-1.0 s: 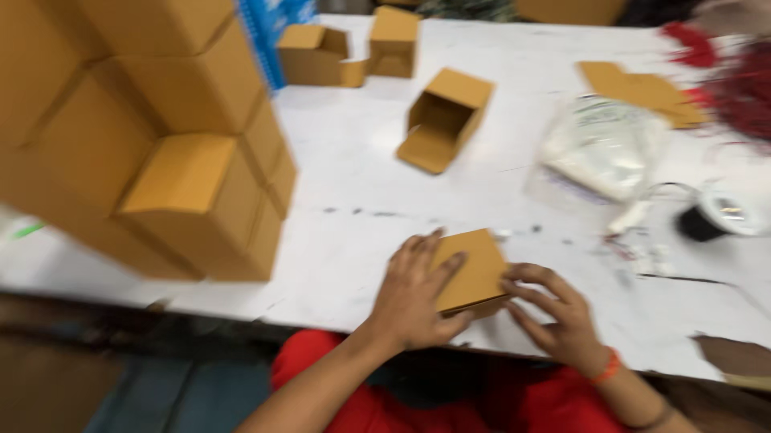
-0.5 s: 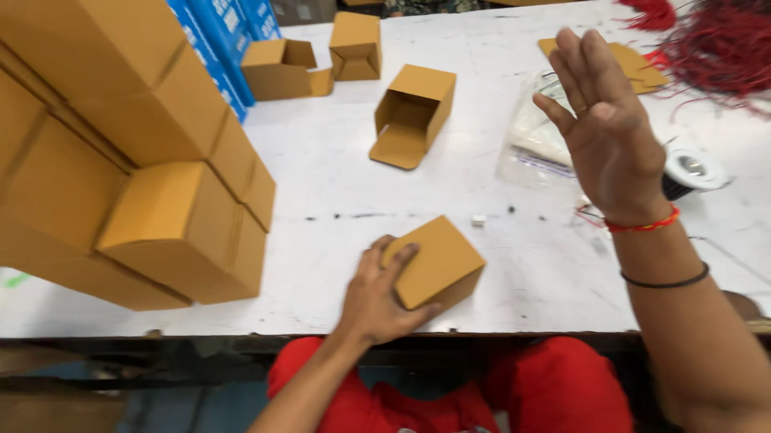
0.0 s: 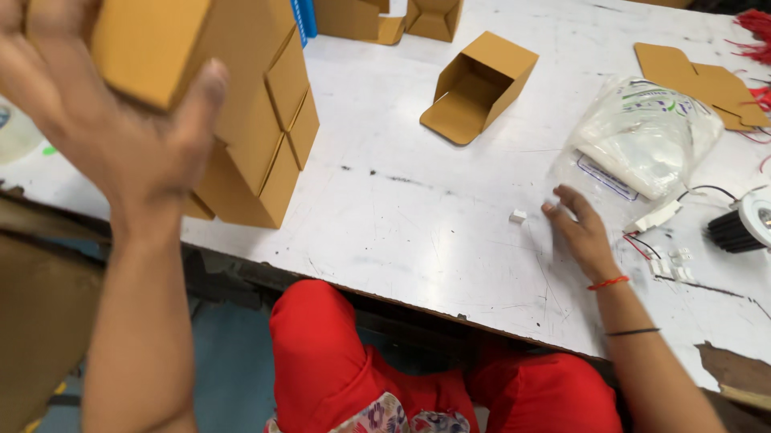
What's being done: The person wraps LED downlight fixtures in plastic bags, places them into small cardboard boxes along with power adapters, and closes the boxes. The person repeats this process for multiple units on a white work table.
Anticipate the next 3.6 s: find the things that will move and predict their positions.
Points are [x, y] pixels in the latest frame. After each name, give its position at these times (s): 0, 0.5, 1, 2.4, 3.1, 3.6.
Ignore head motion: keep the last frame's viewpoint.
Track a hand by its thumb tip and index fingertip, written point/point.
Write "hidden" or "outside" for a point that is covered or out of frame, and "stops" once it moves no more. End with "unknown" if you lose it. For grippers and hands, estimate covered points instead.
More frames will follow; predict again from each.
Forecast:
closed small brown cardboard box: [163, 42] [187, 66] hidden hidden hidden hidden
printed clear pack of plastic bags: [642, 138] [642, 138] [642, 138] [700, 145] [694, 145] [691, 137]
left hand: [215, 104]/[109, 24] [185, 110]/[154, 91] [451, 266]/[480, 238] [545, 188]/[548, 170] [580, 199]/[588, 159] [588, 212]/[608, 158]
right hand: [548, 207]/[559, 186] [546, 222]/[555, 207] [576, 198]/[587, 177] [580, 143]/[581, 130] [594, 165]/[593, 161] [602, 161]/[599, 164]

